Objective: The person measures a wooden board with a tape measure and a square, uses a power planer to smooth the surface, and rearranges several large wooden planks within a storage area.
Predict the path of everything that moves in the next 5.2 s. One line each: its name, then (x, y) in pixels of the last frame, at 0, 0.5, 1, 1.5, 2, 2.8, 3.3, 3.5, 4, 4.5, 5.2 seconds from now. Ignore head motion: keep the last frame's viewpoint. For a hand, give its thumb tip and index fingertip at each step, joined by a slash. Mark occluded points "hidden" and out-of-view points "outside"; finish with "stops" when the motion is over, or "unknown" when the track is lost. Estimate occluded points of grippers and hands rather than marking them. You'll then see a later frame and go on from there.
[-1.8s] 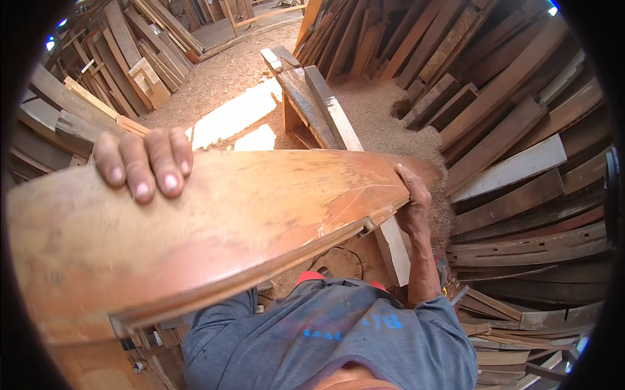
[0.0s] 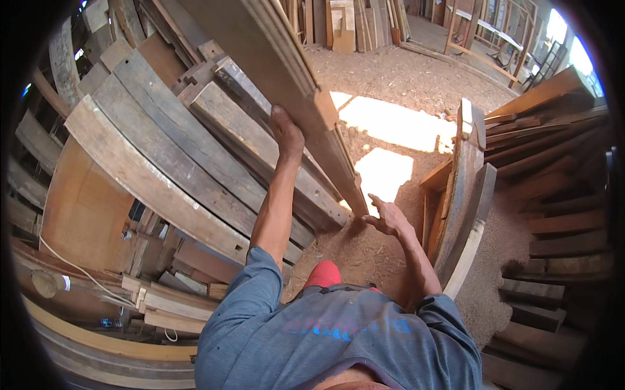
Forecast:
long brown plank with grooved edge: (298, 97) (356, 69) (445, 102) (497, 314) outside hidden hidden hidden hidden hidden hidden
left hand: (277, 110)/(292, 99) (344, 88)/(344, 77) (385, 183)/(388, 167) (389, 254)/(406, 251) outside unknown
right hand: (364, 220)/(372, 194) (388, 130)/(412, 111) (441, 128)/(450, 120) (452, 340)/(476, 322) unknown

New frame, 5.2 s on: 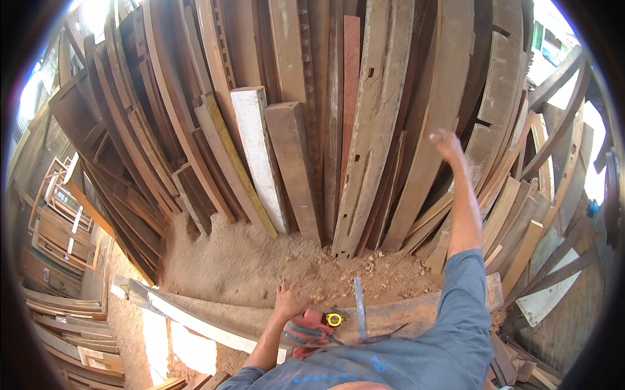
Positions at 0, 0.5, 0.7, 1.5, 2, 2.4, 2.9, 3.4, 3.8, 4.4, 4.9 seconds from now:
long brown plank with grooved edge: (441, 112) (428, 98) stops
wide weathered plank with mortise holes: (376, 107) (376, 107) (376, 107) (319, 98) (319, 115) (302, 129) (302, 152) (260, 164) (199, 332) outside outside
left hand: (312, 297)/(301, 283) (311, 306)/(301, 292) (312, 311)/(301, 300) (302, 325)/(293, 317) (295, 326)/(288, 319) (289, 316)/(279, 308) (312, 171)/(279, 140) (251, 193)/(246, 179) (203, 304)/(211, 277) outside/(137, 374) unknown
right hand: (431, 136)/(440, 129) (397, 164)/(408, 159) (389, 128)/(405, 122) (374, 82)/(413, 81) (379, 74)/(421, 79) (375, 74)/(419, 77) (352, 125)/(385, 107) (334, 246)/(346, 215) (317, 288)/(318, 264) (259, 334)/(249, 319) (172, 358)/(158, 348)

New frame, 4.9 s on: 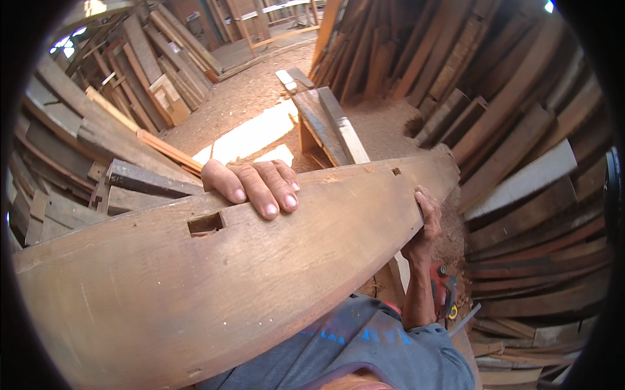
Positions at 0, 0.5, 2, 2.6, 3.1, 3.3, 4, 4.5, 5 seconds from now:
wide weathered plank with mortise holes: (244, 263) (198, 262) (168, 153) (132, 172) (129, 164) (122, 173) (138, 151) (150, 144) (175, 126)
left hand: (203, 240)/(232, 204) (147, 236)/(154, 208) (149, 137)/(154, 132) (175, 158)/(170, 163) (159, 153)/(159, 163) (160, 155)/(158, 164) (162, 141)/(160, 151) (171, 136)/(170, 143) (180, 130)/(180, 135)
right hand: (397, 213)/(414, 194) (326, 157)/(330, 132) (219, 142)/(208, 137) (209, 127)/(206, 130) (177, 130)/(170, 130) (152, 131)/(142, 129) (151, 126)/(147, 132) (157, 125)/(158, 132) (142, 133)/(143, 137)

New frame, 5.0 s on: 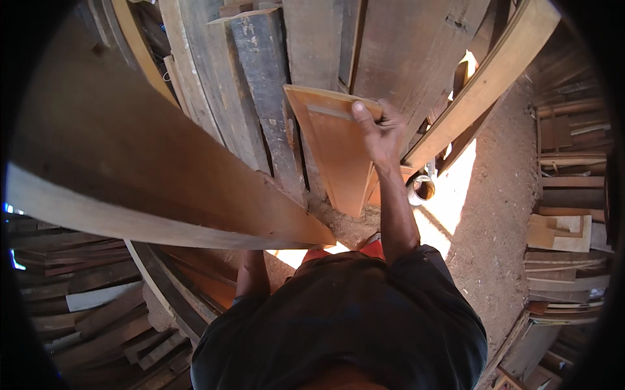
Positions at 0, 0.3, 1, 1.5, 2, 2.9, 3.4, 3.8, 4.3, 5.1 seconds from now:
wide weathered plank with mortise holes: (166, 185) (171, 201) (218, 238) (202, 247) (195, 223) (378, 61) (472, 109) (470, 55) (469, 26) (522, 63)
larger orange wooden panel: (337, 146) (315, 135) (320, 122) stops
small orange wooden panel: (376, 192) (376, 192) (378, 183) (358, 201) (344, 189) stops
left hand: (246, 196)/(263, 191) (251, 193)/(267, 193) (241, 205)/(259, 192) (228, 210)/(246, 197) (232, 203)/(252, 188) (345, 172)/(347, 141) (434, 135)/(427, 117) (423, 129)/(401, 99) (417, 102)/(408, 71) (463, 107)/(449, 78)
right hand: (350, 107)/(351, 108) (333, 121)/(343, 103) (393, 184)/(395, 172) (368, 204)/(367, 203) (315, 182)/(313, 158) (417, 159)/(441, 119) (527, 133)/(519, 100) (484, 115)/(483, 102) (463, 93)/(477, 87) (480, 139)/(485, 122)

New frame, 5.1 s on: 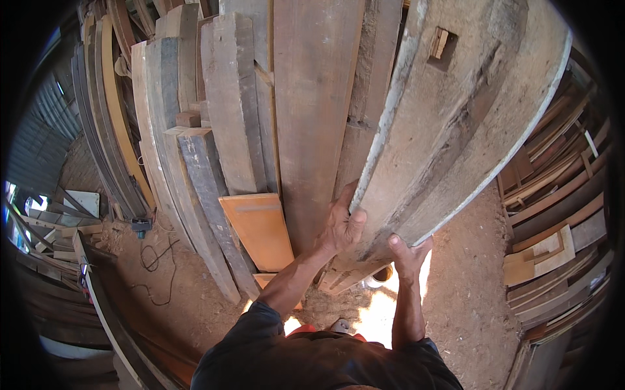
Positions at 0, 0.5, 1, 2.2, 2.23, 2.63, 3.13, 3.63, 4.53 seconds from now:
wide weathered plank with mortise holes: (439, 136) (400, 124) (364, 169) (372, 139) (371, 129) (386, 118) (382, 152) stops
larger orange wooden panel: (259, 232) (259, 232) (259, 232) (259, 232) (259, 232) (259, 232) (259, 232) (265, 232) (307, 256)
small orange wooden panel: (269, 285) (269, 285) (269, 285) (269, 285) (269, 285) (269, 285) (269, 285) (269, 285) (296, 299)
left hand: (362, 213)/(361, 179) (357, 186)/(323, 154) (337, 194)/(318, 163) (351, 228)/(328, 207) (350, 229)/(328, 207) (351, 185)/(326, 152) (236, 217)/(212, 205) (263, 265)/(244, 255) (292, 312)/(296, 304)
right hand: (390, 234)/(404, 212) (375, 205)/(405, 184) (369, 195)/(384, 185) (363, 199)/(383, 183) (364, 199)/(385, 183) (389, 141)/(432, 129) (368, 214)/(376, 203) (290, 249)/(300, 231) (312, 271)/(321, 259)

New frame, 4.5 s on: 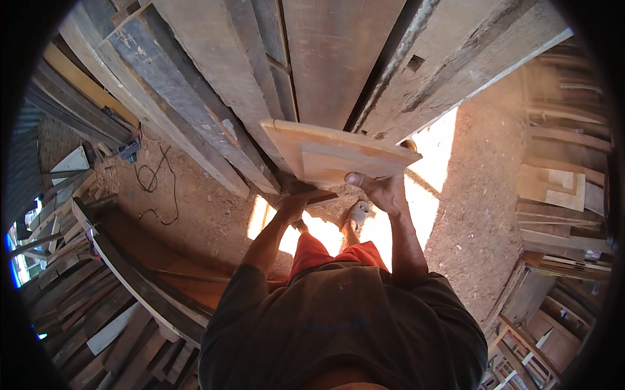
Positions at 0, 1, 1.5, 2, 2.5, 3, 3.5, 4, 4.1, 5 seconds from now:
larger orange wooden panel: (337, 156) (384, 131) stops
small orange wooden panel: (317, 198) (342, 184) stops
left hand: (311, 209)/(314, 198) (326, 177)/(323, 158) (304, 256)/(297, 254) (292, 266)/(299, 266) (140, 352)/(134, 334) outside/(96, 388) (101, 266)/(99, 273) (119, 255)/(116, 270) (113, 249)/(110, 262) (111, 255)/(117, 263)
right hand: (345, 177)/(355, 155) (385, 182)/(396, 162) (377, 223)/(380, 223) (343, 224)/(349, 223) (240, 197)/(247, 198) (257, 196)/(260, 192) (162, 186)/(167, 185) (114, 192)/(117, 190) (115, 184)/(118, 182) (90, 234)/(92, 234)

